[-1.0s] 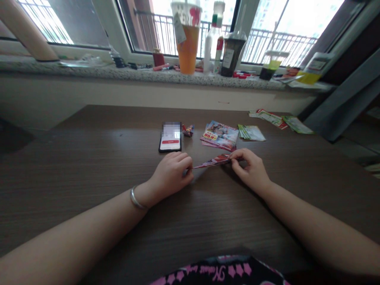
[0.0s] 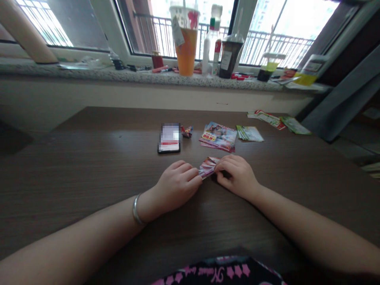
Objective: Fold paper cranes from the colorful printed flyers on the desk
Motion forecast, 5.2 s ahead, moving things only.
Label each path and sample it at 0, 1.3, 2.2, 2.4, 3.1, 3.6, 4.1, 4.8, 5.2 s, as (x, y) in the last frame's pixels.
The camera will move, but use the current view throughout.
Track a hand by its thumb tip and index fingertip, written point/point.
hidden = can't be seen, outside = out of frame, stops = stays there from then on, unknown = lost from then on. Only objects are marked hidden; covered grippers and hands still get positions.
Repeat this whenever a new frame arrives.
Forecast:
colorful square flyer sheet: (208, 167) (203, 170) (208, 170) (209, 172) (204, 165) (205, 164) (204, 163) (204, 160) (204, 154)
left hand: (200, 182)/(195, 185) (195, 187)/(204, 171) (201, 185)/(202, 159) (199, 183)/(200, 157) (189, 162)/(192, 150) (190, 169)/(202, 165) (188, 171)/(197, 163) (190, 171)/(195, 162) (190, 164)/(192, 164)
right hand: (220, 173)/(217, 174) (220, 160)/(214, 161) (223, 161)/(220, 165) (220, 174)/(216, 164) (218, 171)/(214, 151) (220, 168)/(209, 160) (223, 173)/(209, 165) (222, 165)/(216, 165) (224, 163)/(218, 164)

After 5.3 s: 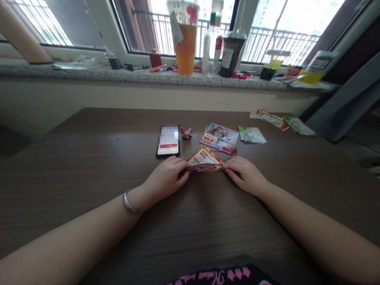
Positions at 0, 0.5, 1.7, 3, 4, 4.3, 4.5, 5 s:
colorful square flyer sheet: (205, 162) (205, 162) (207, 161) (203, 169) (204, 167) (201, 165) (201, 165) (198, 164)
left hand: (189, 171)/(190, 171) (187, 167)/(192, 156) (186, 170)/(190, 166) (192, 185)/(203, 186) (195, 191)/(202, 182) (198, 192)/(203, 182) (199, 192)/(204, 184) (200, 193)/(201, 193)
right hand: (226, 170)/(221, 172) (225, 168)/(220, 166) (229, 170)/(218, 162) (222, 182)/(219, 184) (219, 182)/(216, 184) (218, 182)/(216, 184) (217, 184)/(216, 187) (214, 189)/(209, 190)

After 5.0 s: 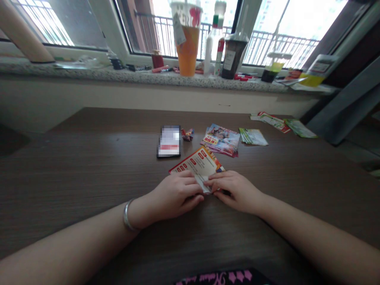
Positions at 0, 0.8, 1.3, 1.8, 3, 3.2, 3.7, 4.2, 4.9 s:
left hand: (202, 197)/(203, 197) (194, 182)/(190, 184) (192, 180)/(188, 181) (192, 179)/(186, 180) (196, 189)/(201, 182) (195, 189)/(199, 183) (195, 188)/(199, 181) (194, 190)/(201, 179) (198, 197)/(202, 179)
right hand: (216, 193)/(211, 194) (219, 188)/(212, 188) (218, 186)/(207, 184) (216, 188)/(207, 184) (219, 181)/(209, 178) stops

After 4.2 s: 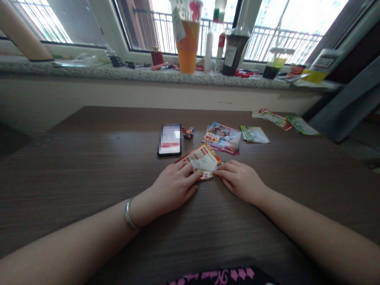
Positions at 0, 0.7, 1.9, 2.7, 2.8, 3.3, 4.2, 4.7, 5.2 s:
left hand: (197, 186)/(203, 175) (200, 193)/(204, 175) (203, 201)/(211, 178) stops
right hand: (220, 177)/(213, 174) (220, 177)/(213, 174) (220, 184)/(211, 180) (220, 182)/(216, 181) (222, 181)/(219, 180) (227, 178)/(225, 178) (237, 175)/(237, 178) (234, 173)/(229, 172) (222, 184)/(215, 180)

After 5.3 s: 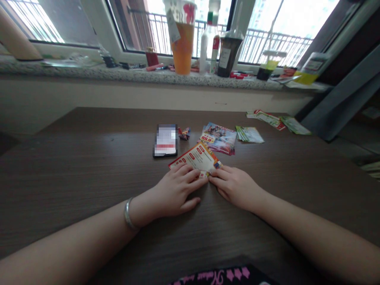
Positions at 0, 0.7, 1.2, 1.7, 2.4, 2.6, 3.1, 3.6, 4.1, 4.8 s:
colorful square flyer sheet: (198, 162) (198, 163) (197, 164) (195, 164) (195, 165) (196, 164) (198, 162) (203, 169) (201, 176) (200, 174)
left hand: (201, 200)/(208, 181) (199, 195)/(207, 182) (192, 190)/(200, 183) (182, 189)/(187, 191) (178, 188)/(183, 190) (182, 188)/(194, 183) (187, 191)/(198, 180) (192, 196)/(203, 183) (191, 185)/(195, 181) (192, 194)/(193, 184)
right hand: (216, 184)/(210, 182) (216, 184)/(211, 182) (217, 184)/(211, 182) (216, 185)/(210, 182) (217, 184)/(210, 181) (217, 184)/(210, 180) (219, 179)/(209, 174) (221, 173)/(212, 167) (220, 176)/(211, 170) (220, 187)/(210, 180)

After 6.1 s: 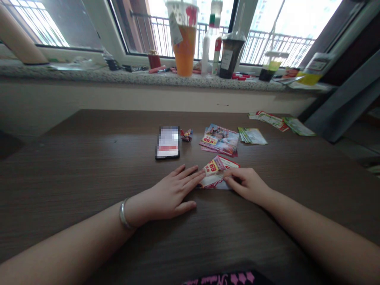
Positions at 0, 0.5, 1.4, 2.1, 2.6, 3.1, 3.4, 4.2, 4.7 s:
colorful square flyer sheet: (218, 173) (219, 173) (223, 172) (224, 172) (226, 171) stops
left hand: (196, 206)/(208, 176) (199, 216)/(211, 180) (198, 213)/(214, 184) (196, 208)/(213, 187) (196, 205)/(214, 187) (200, 201)/(212, 189) (202, 199)/(214, 190) (200, 194)/(207, 192) (196, 191)/(204, 195)
right hand: (225, 180)/(222, 182) (224, 173)/(224, 173) (229, 170)/(234, 172) (226, 173)/(226, 169) (215, 179)/(219, 180) stops

